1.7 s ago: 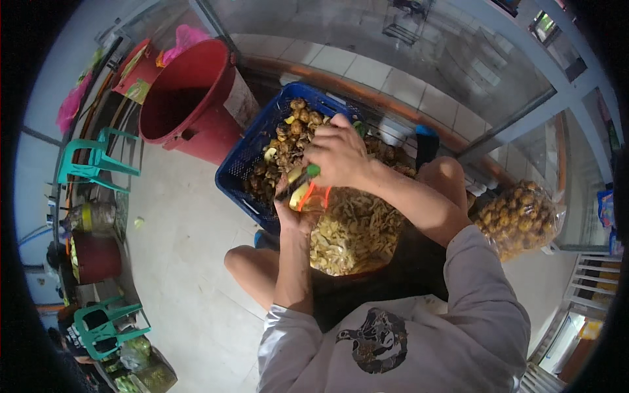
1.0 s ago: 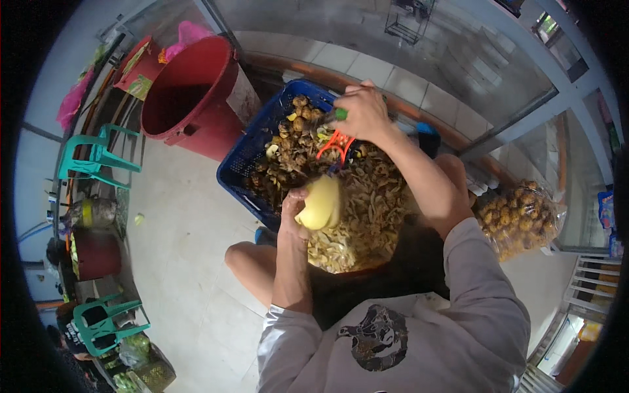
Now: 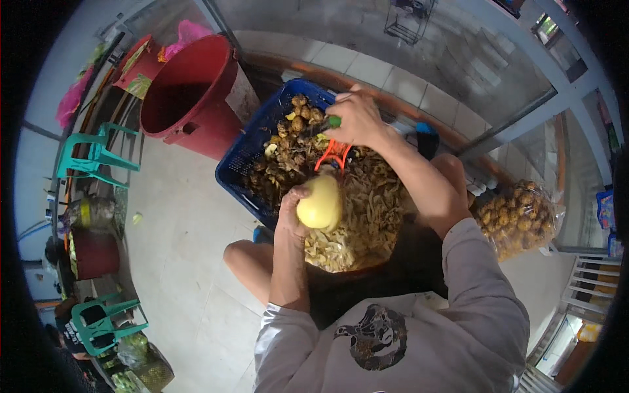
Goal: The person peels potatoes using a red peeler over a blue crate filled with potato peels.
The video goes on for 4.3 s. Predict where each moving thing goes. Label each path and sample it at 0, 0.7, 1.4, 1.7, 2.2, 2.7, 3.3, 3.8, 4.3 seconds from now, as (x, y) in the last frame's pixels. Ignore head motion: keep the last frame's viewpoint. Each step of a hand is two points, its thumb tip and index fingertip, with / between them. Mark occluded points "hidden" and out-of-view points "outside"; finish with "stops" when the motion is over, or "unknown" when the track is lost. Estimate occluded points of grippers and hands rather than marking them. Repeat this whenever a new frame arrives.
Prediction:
peeled yellow potato: (320, 203) (310, 192) (304, 196) (310, 193) (306, 192) (307, 193) (301, 192) (309, 196) (293, 188)
red peeler: (334, 154) (330, 162) (317, 190) (332, 156) (330, 156) (327, 154) (320, 169) (329, 141) (323, 156)
green-handled knife: (323, 125) (326, 128) (300, 180) (327, 118) (328, 118) (328, 117) (318, 140) (326, 118) (318, 127)
left hand: (301, 190)/(323, 177) (295, 188)/(319, 171) (286, 182)/(304, 170) (293, 186)/(317, 174) (285, 183)/(311, 171) (284, 182)/(304, 171) (277, 186)/(299, 172) (289, 187)/(312, 173) (273, 180)/(289, 167)
right hand: (329, 134)/(334, 125) (323, 139)/(329, 127) (309, 167)/(313, 157) (325, 134)/(336, 129) (322, 129)/(332, 118) (324, 130)/(332, 120) (318, 144)/(324, 134) (328, 125)/(335, 109) (318, 134)/(332, 121)

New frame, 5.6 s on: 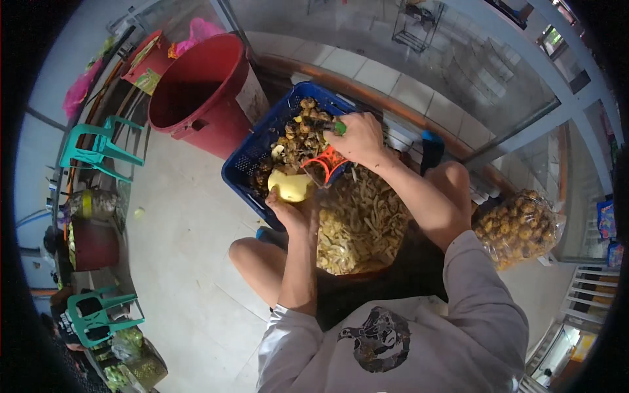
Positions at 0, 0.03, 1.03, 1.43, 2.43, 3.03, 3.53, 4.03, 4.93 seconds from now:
peeled yellow potato: (291, 186) (291, 186) (293, 190) (301, 192) (305, 194) (299, 188) (315, 180) (327, 188) (324, 193)
red peeler: (327, 161) (326, 163) (322, 174) (337, 152) (339, 152) (335, 160) (345, 153) (357, 144) (348, 162)
green-handled knife: (328, 126) (325, 129) (322, 148) (347, 126) (342, 122) (336, 126) (348, 118) (349, 112) (334, 133)
left hand: (267, 192)/(277, 173) (268, 191)/(278, 172) (272, 188)/(287, 174) (279, 188)/(295, 171) (278, 192)/(288, 179) (277, 185)/(294, 170) (328, 192)/(313, 163) (337, 213)/(324, 167) (312, 197)/(330, 174)
right hand: (330, 135)/(345, 137) (327, 139)/(341, 139) (321, 154)/(330, 143) (344, 129)/(350, 125) (341, 135)/(347, 123) (335, 136)/(348, 127) (342, 127)/(355, 120) (351, 122)/(364, 116) (335, 144)/(339, 127)

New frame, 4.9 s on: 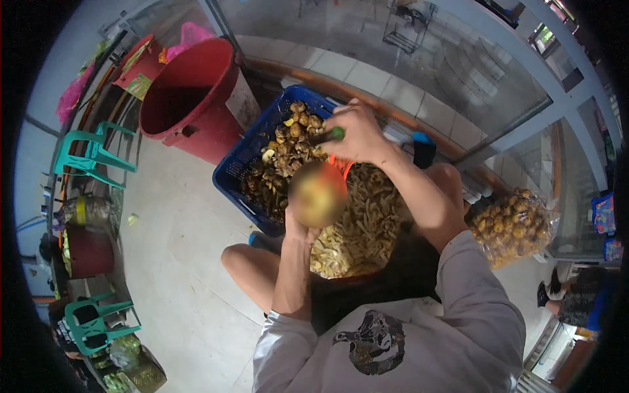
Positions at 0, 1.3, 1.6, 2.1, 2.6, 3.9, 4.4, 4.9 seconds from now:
red peeler: (340, 165) (338, 164) (354, 134) (343, 147) (331, 174) (339, 148) (334, 160) (340, 158)
green-handled knife: (326, 137) (324, 136) (351, 101) (336, 110) (322, 140) (338, 114) (330, 120) (331, 119)
left hand: (304, 201)/(322, 178) (319, 192)/(314, 178) (316, 207)/(316, 183) (309, 200)/(306, 175) (305, 197)/(319, 174) (327, 196)/(305, 180) (322, 193)/(298, 179) (326, 193)/(306, 179)
right hand: (327, 147)/(331, 131) (333, 144)/(338, 131) (351, 110)/(359, 101) (333, 123)/(345, 123) (324, 155)/(325, 137) (334, 125)/(351, 128) (325, 132)/(335, 125) (333, 135)/(349, 131)

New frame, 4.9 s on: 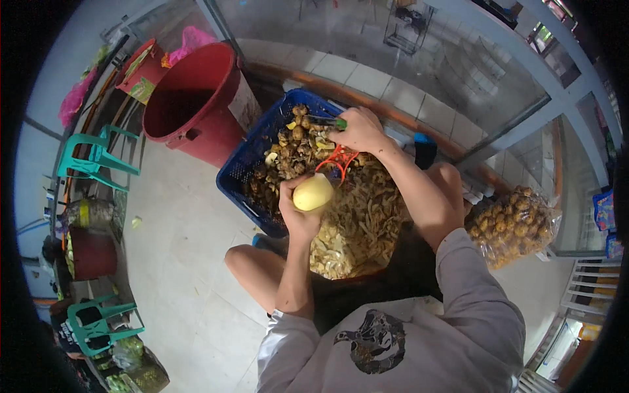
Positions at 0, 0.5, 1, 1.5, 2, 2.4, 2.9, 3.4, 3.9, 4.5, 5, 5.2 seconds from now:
peeled yellow potato: (313, 193) (303, 190) (299, 185) (300, 185) (322, 187) (356, 228) (342, 284) (330, 235) (305, 191) (291, 187) (308, 189) (309, 190)
red peeler: (339, 160) (338, 155) (341, 155) (334, 164) (336, 164) (332, 159) (371, 144) (371, 146) (358, 158) (348, 168) (331, 174) (332, 172)
green-handled knife: (329, 122) (336, 116) (340, 115) (333, 125) (328, 125) (332, 120) (377, 99) (372, 99) (358, 117) (347, 128) (333, 135) (334, 138)
left hand: (326, 194)/(306, 181) (317, 197)/(298, 179) (297, 196)/(289, 164) (308, 200)/(296, 166) (329, 205)/(316, 168) (315, 189)/(341, 188) (365, 256)/(371, 265) (329, 221)/(338, 221) (298, 210)/(297, 170) (311, 197)/(285, 171) (322, 200)/(304, 173) (327, 203)/(305, 172)
right hand: (332, 137)/(347, 134) (333, 128)/(349, 127) (336, 131)/(356, 133) (325, 134)/(344, 133) (327, 140)/(338, 129) (329, 129)/(348, 130) (370, 114)/(386, 122) (368, 117)/(383, 121) (353, 129)/(369, 133) (343, 137)/(361, 142) (328, 142)/(344, 142) (329, 145)/(342, 138)

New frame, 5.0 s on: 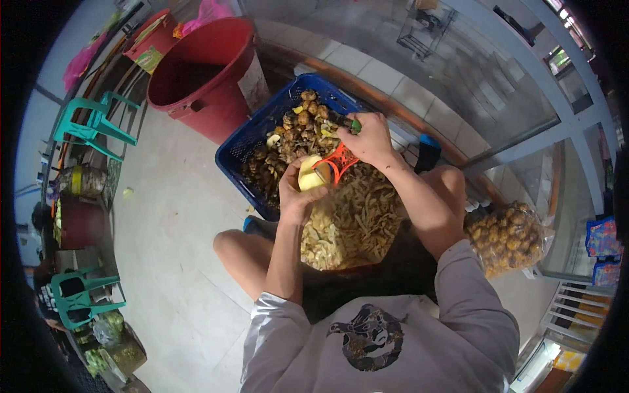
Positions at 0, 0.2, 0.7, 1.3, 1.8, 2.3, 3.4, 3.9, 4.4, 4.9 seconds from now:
red peeler: (338, 161) (340, 159) (356, 136) (340, 163) (338, 161) (346, 149) (344, 153) (348, 145) (343, 155) (347, 146)
green-handled knife: (345, 122) (346, 126) (365, 100) (338, 125) (336, 123) (350, 110) (343, 114) (342, 112) (335, 116) (349, 105)
left hand: (327, 187)/(310, 157) (332, 190)/(312, 156) (330, 202)/(315, 158) (322, 201)/(316, 160) (322, 201)/(320, 161) (298, 197)/(315, 161) (307, 197)/(317, 161) (311, 205)/(317, 162) (317, 203)/(321, 160) (299, 199)/(317, 161)
right hand: (340, 128)/(355, 131) (341, 131)/(355, 126) (357, 108)/(370, 111) (337, 136)/(348, 126) (336, 133)/(348, 124) (345, 123)/(356, 128) (341, 128)/(355, 131) (347, 122)/(365, 122) (337, 129)/(350, 130) (346, 121)/(358, 123)

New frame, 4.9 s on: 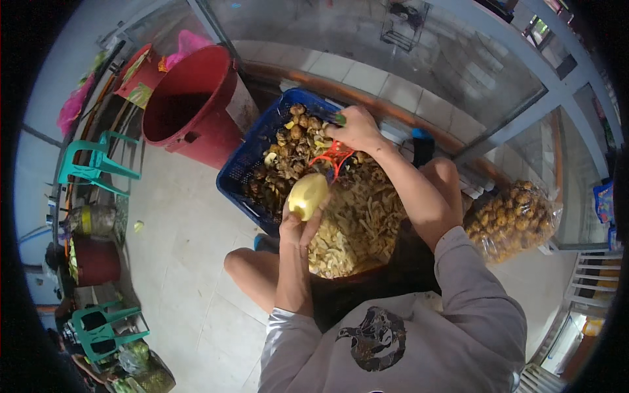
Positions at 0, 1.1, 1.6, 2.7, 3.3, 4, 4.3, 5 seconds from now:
peeled yellow potato: (309, 196) (308, 196) (297, 191) (303, 191) (289, 202) (299, 196) (308, 201) (312, 212)
red peeler: (334, 156) (326, 166) (338, 155) (326, 167) (331, 160) (343, 156) (329, 178) (344, 158)
green-handled knife: (329, 117) (321, 132) (339, 114) (322, 132) (336, 124) (346, 117) (326, 141) (336, 121)
left hand: (291, 216)/(307, 176) (300, 217)/(307, 176) (282, 186)/(290, 172) (284, 187)/(294, 181) (274, 192)/(287, 181) (280, 186)/(298, 177) (290, 192)/(305, 185) (281, 201)/(311, 199)
right hand: (328, 132)/(341, 133) (323, 138)/(331, 128) (334, 127)/(349, 127) (322, 139)/(334, 136) (332, 130)/(345, 127) (340, 128)/(355, 129) (322, 152)/(330, 135) (336, 129)/(352, 125)

